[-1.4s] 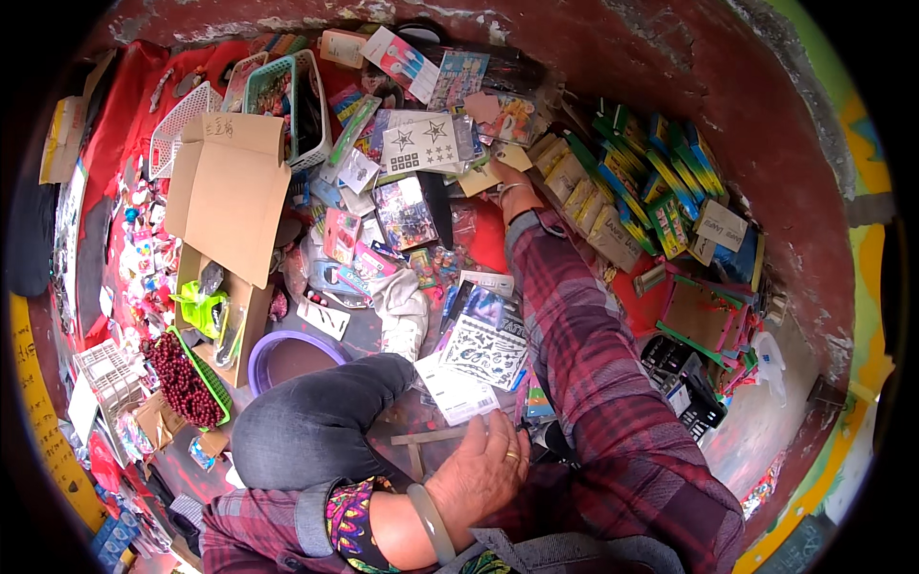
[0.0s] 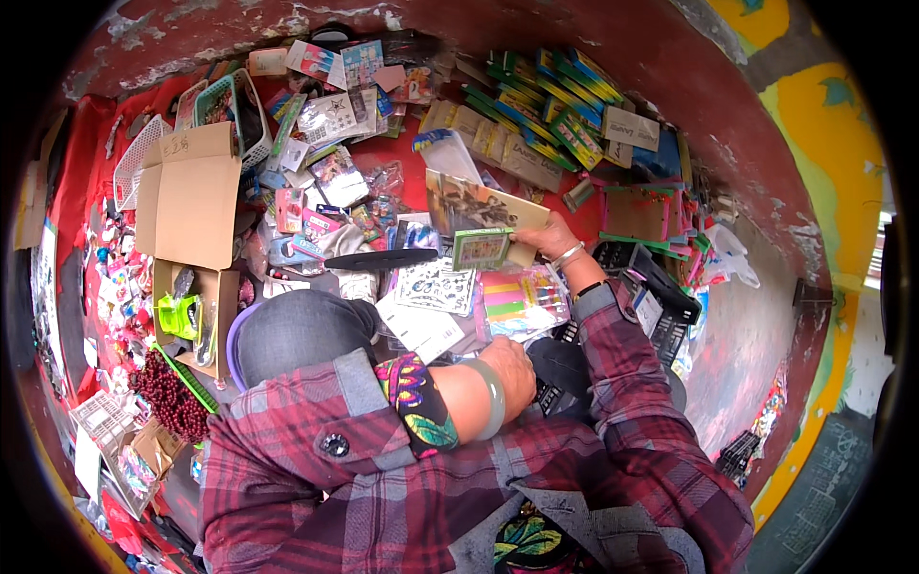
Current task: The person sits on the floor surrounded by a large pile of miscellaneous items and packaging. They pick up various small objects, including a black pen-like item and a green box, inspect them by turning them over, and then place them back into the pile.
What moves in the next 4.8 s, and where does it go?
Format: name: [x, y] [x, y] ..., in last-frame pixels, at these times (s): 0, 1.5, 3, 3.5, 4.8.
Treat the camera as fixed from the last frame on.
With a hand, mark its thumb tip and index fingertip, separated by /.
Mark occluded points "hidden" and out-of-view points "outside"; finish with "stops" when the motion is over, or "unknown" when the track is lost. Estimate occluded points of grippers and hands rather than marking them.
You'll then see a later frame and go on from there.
picture card with orange back: [481, 212] [470, 257] stops
yellow and blue packet with white back: [447, 155] [478, 226] [503, 239] [509, 260] [509, 260]
blue printed packet: hidden hidden [479, 225] [487, 230] [512, 201]
left hand: [510, 395]/[511, 375] [487, 390]/[485, 375] stops
right hand: [514, 239]/[512, 224] [510, 243]/[509, 227] [499, 235]/[502, 225] [484, 247]/[508, 239] [535, 201]/[537, 192]

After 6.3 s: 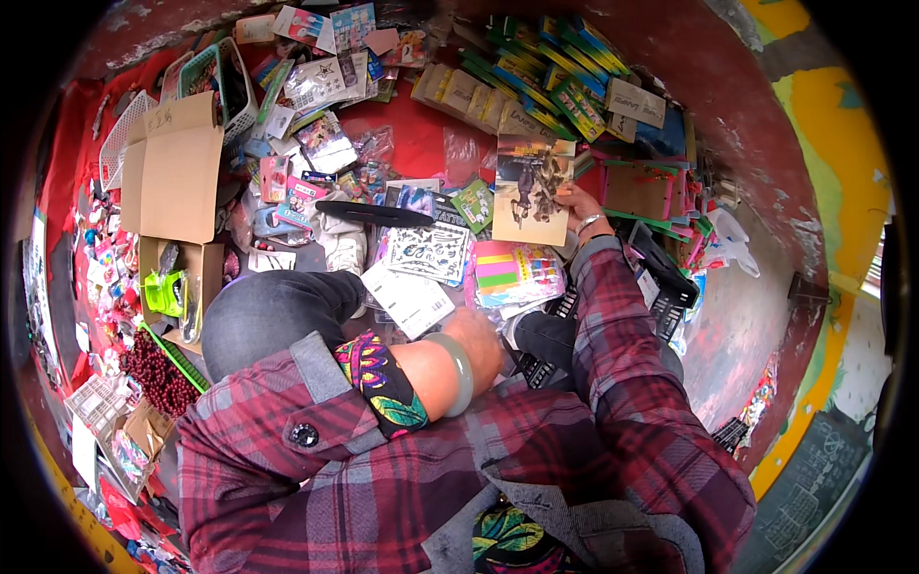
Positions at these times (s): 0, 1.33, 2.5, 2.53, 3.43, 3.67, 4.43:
long black flat item: [375, 214] [450, 177] [220, 398] [220, 397] hidden hidden hidden
picture card with orange back: [533, 188] [469, 215] stops
pink and teal card packet: [307, 195] [307, 195] [307, 195] [307, 195] [307, 195] [304, 189] [328, 163]
left hand: [482, 369]/[477, 352] [486, 317]/[484, 310] [227, 402]/[232, 402] [229, 404]/[234, 404] [284, 229]/[287, 229] [300, 204]/[299, 207] [287, 215]/[290, 211]
right hand: [554, 194]/[557, 184] [502, 225]/[491, 227] [505, 252]/[497, 246] [501, 252]/[493, 246] [461, 269]/[452, 256] [472, 267]/[465, 253] [475, 261]/[466, 245]

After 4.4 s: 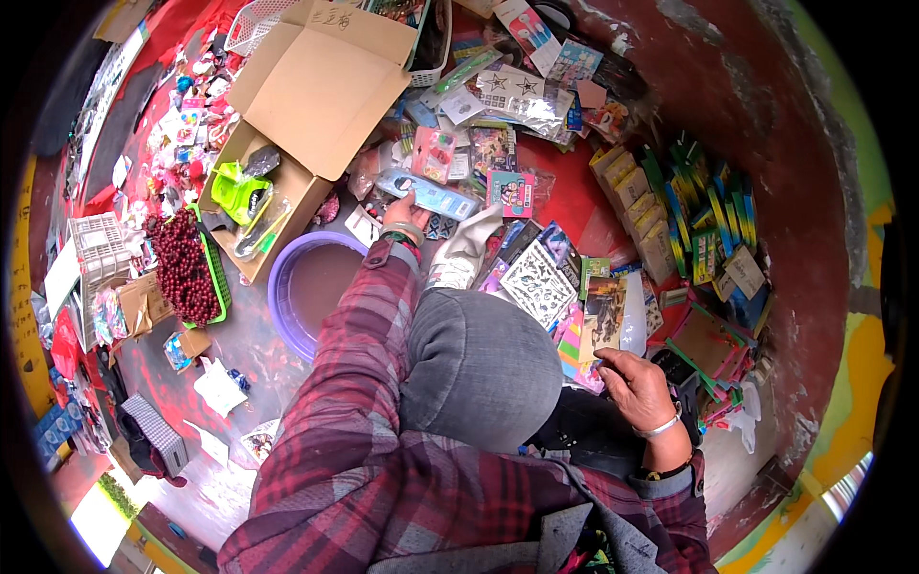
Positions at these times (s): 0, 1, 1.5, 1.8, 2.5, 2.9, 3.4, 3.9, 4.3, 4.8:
blue toothbrush blister pack: [428, 194] [436, 211] [421, 204] [432, 202] [444, 202] [442, 200] [443, 193] [447, 206] [452, 205] [448, 197]
left hand: [408, 194]/[412, 191] [415, 181]/[442, 184] [395, 161]/[434, 156] [407, 153]/[448, 152] [404, 159]/[470, 151] [425, 146]/[464, 143] [431, 143]/[463, 136] [420, 159]/[483, 151] [437, 149]/[484, 147] [449, 150]/[477, 151]

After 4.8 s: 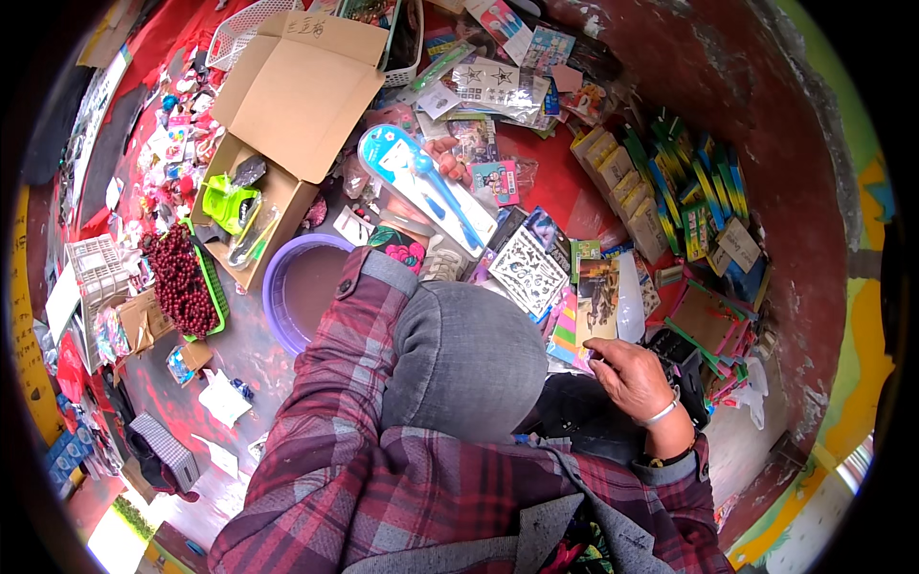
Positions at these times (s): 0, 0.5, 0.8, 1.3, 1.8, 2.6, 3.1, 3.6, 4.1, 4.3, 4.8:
blue toothbrush blister pack: [428, 188] [424, 191] [424, 192] [373, 175] [337, 207] [394, 172] stops
left hand: [426, 143]/[453, 141] [414, 150]/[438, 151] [413, 151]/[439, 150] [352, 135]/[385, 139] [313, 169]/[333, 173] [432, 160]/[414, 161] [450, 169]/[443, 166] [438, 186]/[418, 155] [411, 170]/[427, 167] [397, 166]/[425, 162] [403, 159]/[429, 156]

